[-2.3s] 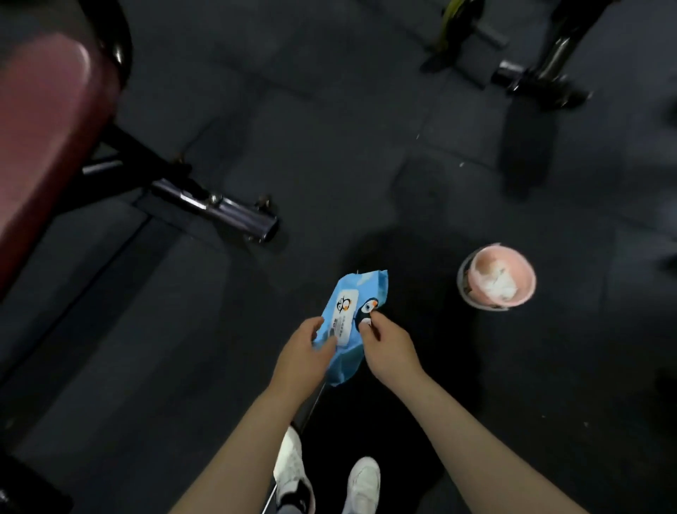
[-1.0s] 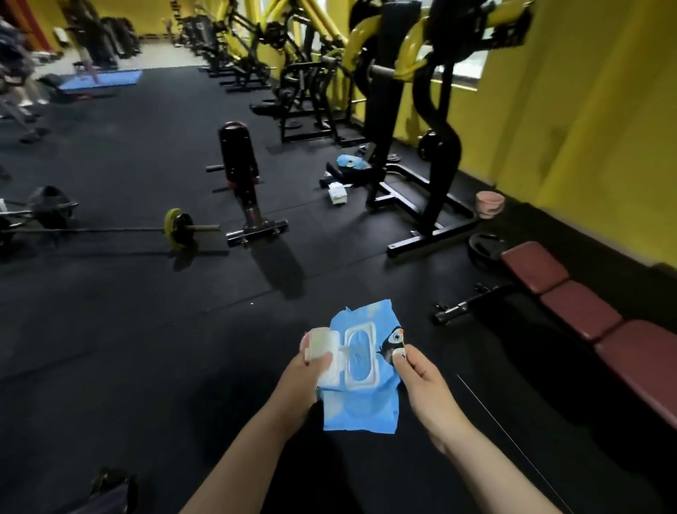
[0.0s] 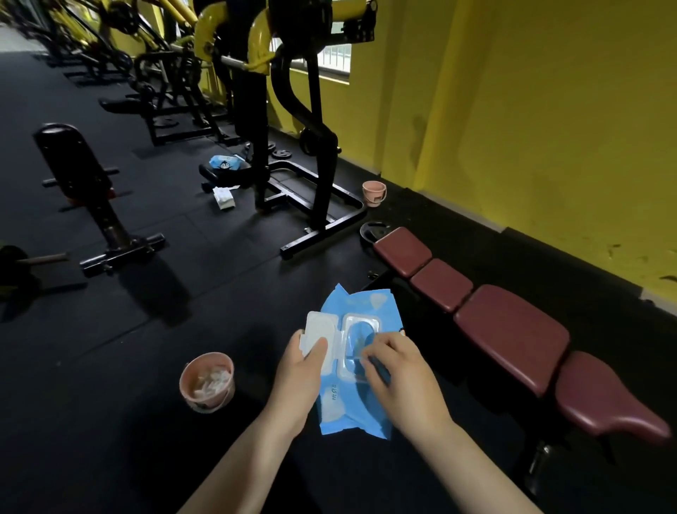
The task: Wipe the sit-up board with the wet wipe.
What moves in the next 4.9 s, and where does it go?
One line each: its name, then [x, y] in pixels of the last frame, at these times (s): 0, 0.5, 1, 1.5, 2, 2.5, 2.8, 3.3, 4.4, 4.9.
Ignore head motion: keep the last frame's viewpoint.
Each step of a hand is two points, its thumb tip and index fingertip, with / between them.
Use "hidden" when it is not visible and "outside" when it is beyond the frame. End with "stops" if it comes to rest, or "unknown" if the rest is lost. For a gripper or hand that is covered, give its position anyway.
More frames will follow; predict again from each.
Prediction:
blue wet wipe pack: [357, 362] [352, 328] [306, 267] [298, 249] [307, 241] [311, 251] [308, 238] [310, 249] [309, 246] [308, 243]
left hand: [323, 337]/[329, 335] [319, 309]/[324, 308] [282, 251]/[285, 247] [278, 233]/[282, 234] [286, 229]/[287, 231] [287, 235]/[287, 240] [287, 224]/[286, 231] [284, 232]/[286, 238] [284, 229]/[288, 231] [295, 222]/[297, 227]
right hand: [362, 360]/[361, 359] [359, 320]/[356, 320] [311, 261]/[314, 267] [302, 243]/[303, 248] [319, 232]/[318, 238] [327, 232]/[316, 230] [317, 233]/[324, 239] [335, 228]/[323, 220] [310, 238]/[313, 238] [299, 231]/[307, 229]

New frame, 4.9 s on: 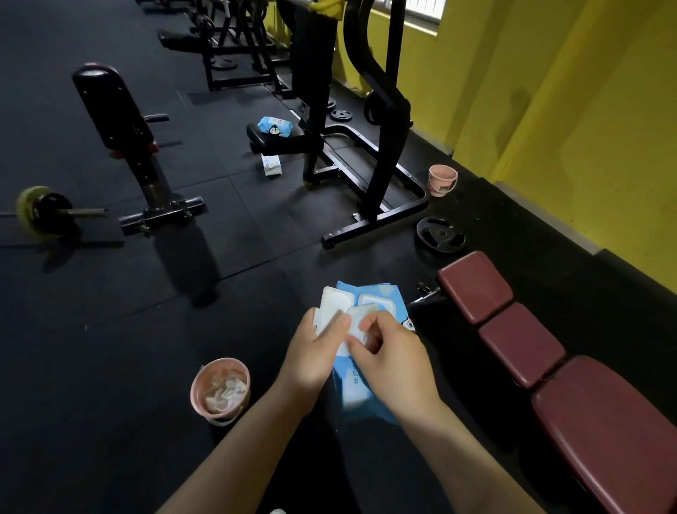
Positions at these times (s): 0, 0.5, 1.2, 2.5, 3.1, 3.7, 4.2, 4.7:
blue wet wipe pack: [360, 355] [357, 359] [366, 372] [349, 368] [358, 362] [342, 364] [318, 349] [329, 359]
white wet wipe: [358, 322] [351, 330] [371, 324] [366, 322] [384, 311] [386, 327] [394, 388] [374, 398]
left hand: [344, 315]/[345, 317] [335, 319]/[341, 317] [339, 326]/[354, 314] [336, 309]/[340, 317] [333, 314]/[333, 333] [317, 317]/[310, 337] [301, 301]/[307, 309] [307, 315]/[312, 320]
right hand: [348, 334]/[362, 331] [363, 340]/[368, 352] [392, 319]/[381, 337] [386, 334]/[390, 327] [423, 295]/[420, 295] [428, 306]/[431, 304] [376, 333]/[372, 347] [346, 338]/[363, 352]

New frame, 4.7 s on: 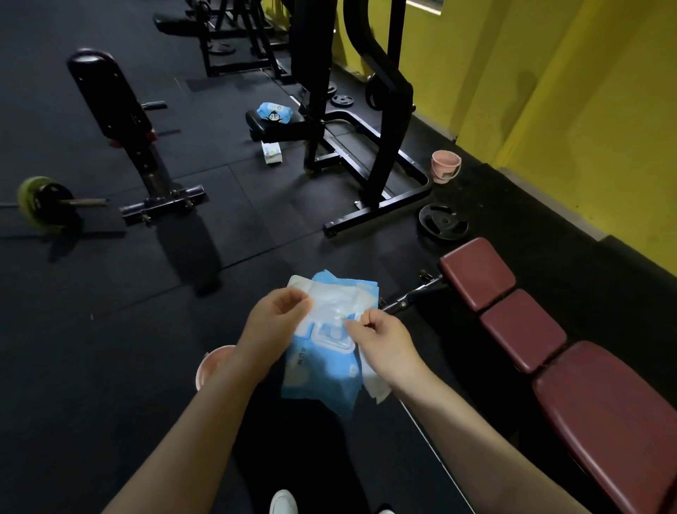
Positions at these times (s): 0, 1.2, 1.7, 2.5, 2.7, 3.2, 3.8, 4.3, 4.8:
blue wet wipe pack: [329, 343] [350, 354] [353, 353] [350, 359] [342, 366] [359, 354] [353, 351] [343, 349] [323, 400]
white wet wipe: [374, 382] [395, 383] [399, 385] [400, 393] [396, 399] [405, 389] [403, 384] [401, 389] [400, 372]
left hand: [307, 300]/[312, 305] [344, 324]/[348, 325] [364, 338]/[358, 318] [346, 320]/[326, 293] [348, 319]/[331, 296] [332, 332]/[335, 320] [362, 338]/[353, 325] [346, 334]/[329, 317] [319, 352]/[304, 329]
right hand: [346, 323]/[363, 336] [355, 324]/[374, 338] [365, 323]/[377, 340] [358, 329]/[375, 345] [346, 327]/[354, 349] [375, 316]/[363, 318] [364, 318]/[379, 344] [358, 327]/[371, 344] [402, 347]/[393, 323]

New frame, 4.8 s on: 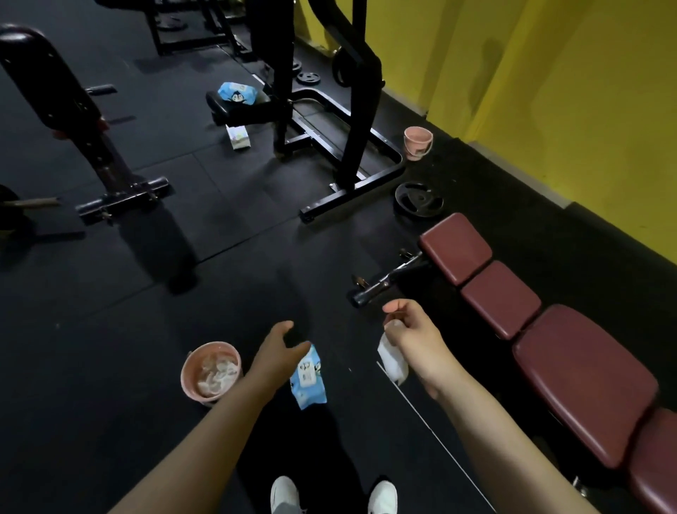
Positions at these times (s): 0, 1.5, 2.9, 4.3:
white wet wipe: [392, 356] [515, 362] [526, 210] [466, 216]
left hand: [308, 343]/[290, 321] [503, 330]/[490, 323] [523, 211]/[521, 209] [424, 230]/[426, 227]
right hand: [392, 331]/[382, 308] [555, 363]/[542, 358] [530, 217]/[529, 220] [473, 211]/[470, 213]

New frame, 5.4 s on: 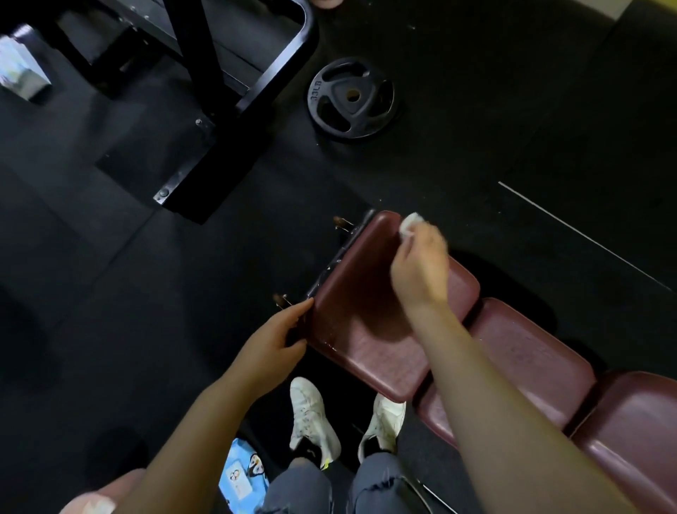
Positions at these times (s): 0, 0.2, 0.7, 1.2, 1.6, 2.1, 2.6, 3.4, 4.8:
white wet wipe: [410, 225] [342, 353] [353, 358] [377, 357] [385, 358] [405, 370] [455, 312] [364, 364] [341, 276]
left hand: [303, 342]/[313, 297] [303, 342]/[314, 291] [327, 340]/[326, 270] [332, 343]/[342, 264] [329, 346]/[343, 265] [324, 350]/[344, 261] [322, 351]/[341, 261] [281, 324]/[318, 298] [294, 315]/[321, 289]
right hand: [411, 239]/[405, 236] [351, 384]/[332, 377] [358, 381]/[343, 375] [383, 388]/[366, 390] [383, 384]/[375, 378] [398, 391]/[385, 383] [456, 321]/[451, 313] [366, 385]/[350, 375] [335, 285]/[323, 283]

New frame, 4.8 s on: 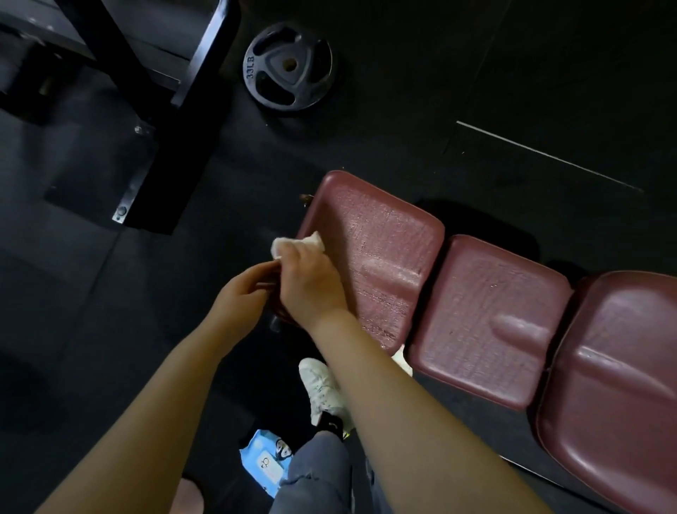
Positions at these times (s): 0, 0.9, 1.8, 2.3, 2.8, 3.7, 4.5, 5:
white wet wipe: [297, 246] [319, 215] [399, 191] [444, 230] [500, 229] [484, 243] [466, 352] [483, 359]
left hand: [262, 297]/[284, 265] [269, 289]/[289, 253] [275, 283]/[292, 243] [284, 278]/[292, 240] [349, 280]/[371, 245] [409, 306]/[434, 275] [431, 325]/[438, 289] [432, 327]/[453, 288]
right hand: [293, 257]/[281, 258] [315, 228]/[308, 231] [393, 204]/[393, 195] [440, 243]/[438, 235] [513, 227]/[507, 230] [495, 264]/[479, 250] [464, 387]/[444, 364] [477, 388]/[462, 370]

